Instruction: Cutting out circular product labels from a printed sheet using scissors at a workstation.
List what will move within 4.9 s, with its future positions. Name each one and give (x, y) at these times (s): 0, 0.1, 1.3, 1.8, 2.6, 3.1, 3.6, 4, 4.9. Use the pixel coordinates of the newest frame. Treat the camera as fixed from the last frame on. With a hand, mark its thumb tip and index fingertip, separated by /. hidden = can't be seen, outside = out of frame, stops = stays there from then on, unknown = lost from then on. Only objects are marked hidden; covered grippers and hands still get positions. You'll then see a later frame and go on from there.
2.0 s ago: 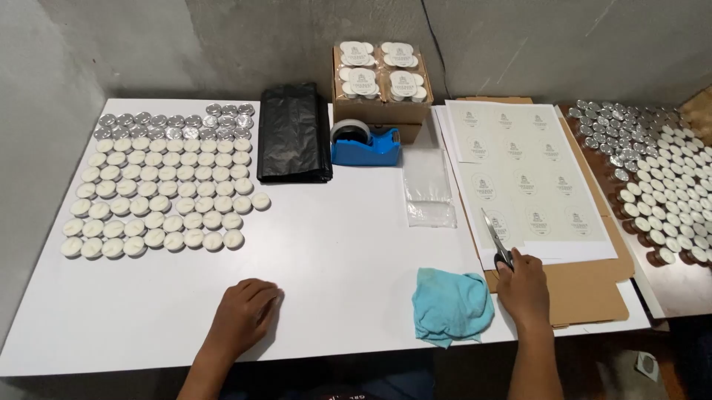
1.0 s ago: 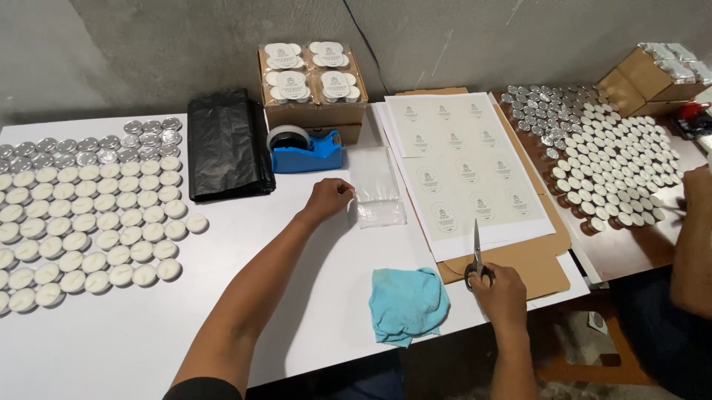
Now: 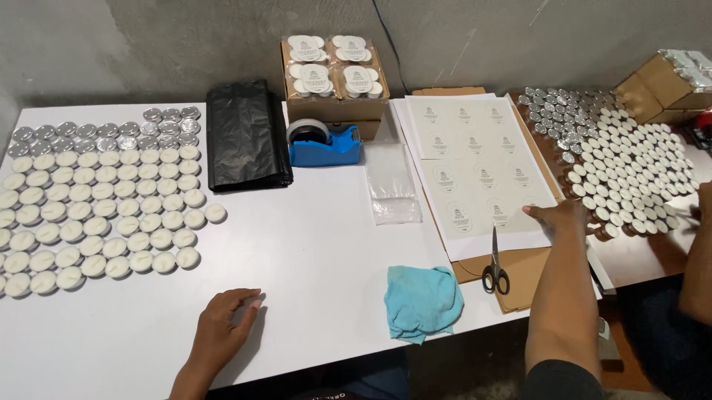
printed label sheet with a notched corner: (481, 169) (480, 169) (556, 92) (289, 193) (322, 232) (315, 222) (308, 224) (307, 224) (306, 232)
left hand: (256, 306)/(259, 295) (256, 306)/(259, 294) (251, 312)/(255, 299) (240, 295)/(246, 264) (150, 284)/(199, 275) (214, 274)/(214, 262) (213, 276)/(215, 263) (212, 278)/(214, 260) (213, 293)/(218, 273)
right hand: (522, 209)/(564, 210) (525, 210)/(564, 207) (625, 190)/(617, 165) (424, 240)/(424, 226) (404, 190)/(400, 171) (391, 170)/(383, 154) (407, 336)/(387, 302) (392, 305)/(400, 276) (495, 282)/(495, 280)

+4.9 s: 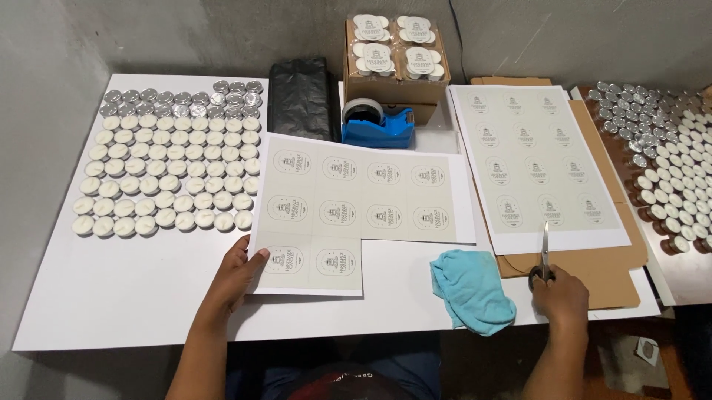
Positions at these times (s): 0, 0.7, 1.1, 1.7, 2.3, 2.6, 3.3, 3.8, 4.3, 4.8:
black-handled scissors: (544, 258) (441, 318) (377, 342) (367, 332) (363, 323) (363, 323) (363, 322) (363, 321) (362, 316) (361, 315)
printed label sheet with a notched corner: (355, 204) (362, 208) (366, 207) (375, 212) stops
left hand: (268, 249)/(271, 233) (286, 268)/(276, 244) (303, 276)/(288, 252) (324, 288)/(307, 265) stops
right hand: (540, 279)/(539, 277) (437, 353)/(436, 323) (379, 375)/(373, 352) (369, 355)/(358, 339) (365, 346)/(355, 329) (363, 347)/(355, 329) (361, 348)/(356, 329) (361, 349)/(356, 328) (360, 342)/(354, 322) (359, 340)/(354, 322)

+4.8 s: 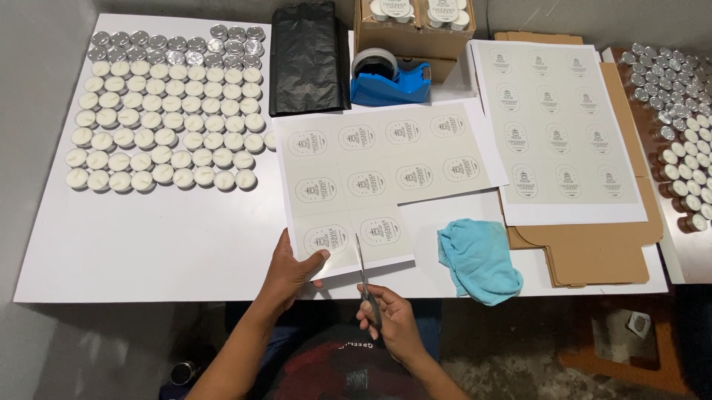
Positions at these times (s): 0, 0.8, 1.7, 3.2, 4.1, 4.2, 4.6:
printed label sheet with a notched corner: (382, 174) (382, 175) (385, 181) (387, 184) (392, 188) stops
left hand: (328, 251)/(314, 228) (328, 253)/(314, 231) (331, 260)/(316, 235) (332, 265)/(317, 237) (336, 269)/(321, 242) stops
right hand: (362, 304)/(357, 287) (360, 308)/(373, 277) (361, 299)/(364, 272) (362, 296)/(361, 283) (363, 290)/(363, 280) stops

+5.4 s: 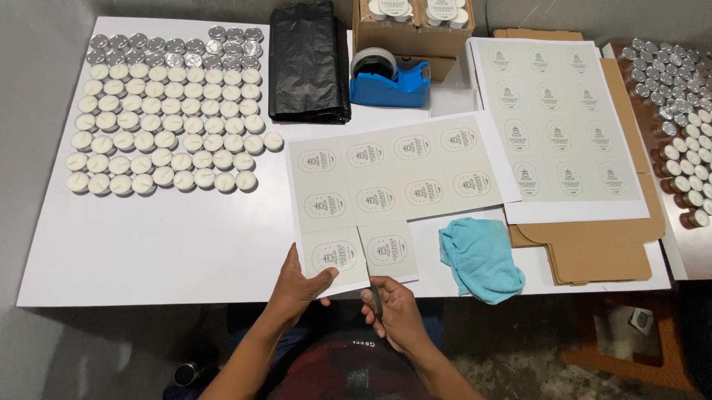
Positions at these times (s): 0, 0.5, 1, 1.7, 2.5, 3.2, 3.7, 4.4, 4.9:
black-handled scissors: (370, 280) (372, 280) (379, 287) (497, 131) (525, 86) (490, 169) (514, 177) (395, 253) (387, 243)
printed label sheet with a notched corner: (394, 189) (405, 196) (404, 196) (371, 142) (394, 127) (405, 197) stops
left hand: (338, 270)/(322, 244) (325, 256)/(327, 240) (323, 228)/(321, 204) (273, 159)/(275, 126) (198, 164)/(264, 147) (318, 208)/(272, 184) (325, 221)/(311, 194) (333, 217)/(322, 199) (336, 226)/(321, 204)
right hand: (362, 292)/(364, 283) (369, 299)/(368, 290) (385, 315)/(379, 304) (495, 159)/(501, 132) (499, 132)/(512, 94) (474, 201)/(484, 178) (489, 203)/(510, 181) (399, 259)/(393, 269) (383, 248)/(384, 258)

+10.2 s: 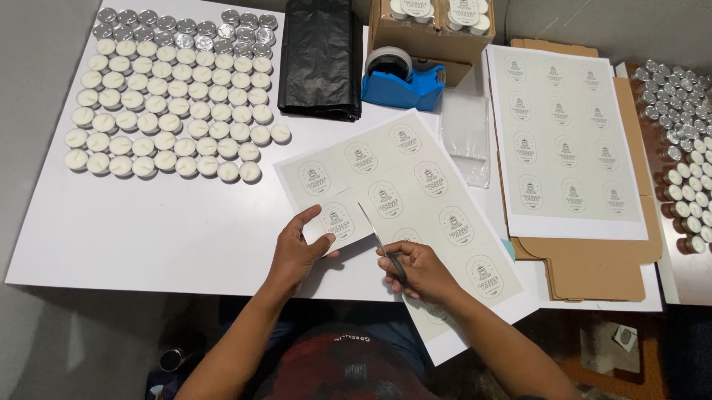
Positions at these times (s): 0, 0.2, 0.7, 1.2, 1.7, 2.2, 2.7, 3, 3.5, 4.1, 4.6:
black-handled scissors: (382, 244) (381, 243) (382, 237) (380, 239) (385, 235) (390, 246) (389, 247) (389, 247) (388, 248) (388, 247) (492, 193)
printed label sheet with a notched corner: (408, 218) (412, 222) (413, 217) (412, 219) (424, 222) (424, 223) (424, 223) (422, 224) (422, 224) (422, 225) (415, 230)
single square label piece: hidden hidden hidden hidden (346, 225) (347, 224) (347, 224) (346, 224) (346, 224) (345, 224) (310, 226)
left hand: (333, 239)/(318, 211) (335, 243)/(322, 215) (334, 240)/(320, 211) (330, 241)/(319, 212) (344, 244)/(332, 210) (346, 243)/(334, 208) (345, 244)/(333, 207) (344, 243)/(332, 207) (343, 242)/(332, 208) (343, 243)/(331, 210) (303, 237)/(292, 215)
right hand: (378, 261)/(378, 257) (380, 256)/(379, 255) (380, 253)/(378, 248) (376, 261)/(375, 251) (384, 251)/(379, 246) (384, 252)/(379, 244) (384, 254)/(379, 245) (383, 254)/(380, 245) (380, 256)/(379, 245) (380, 255)/(380, 246) (488, 215)/(500, 198)

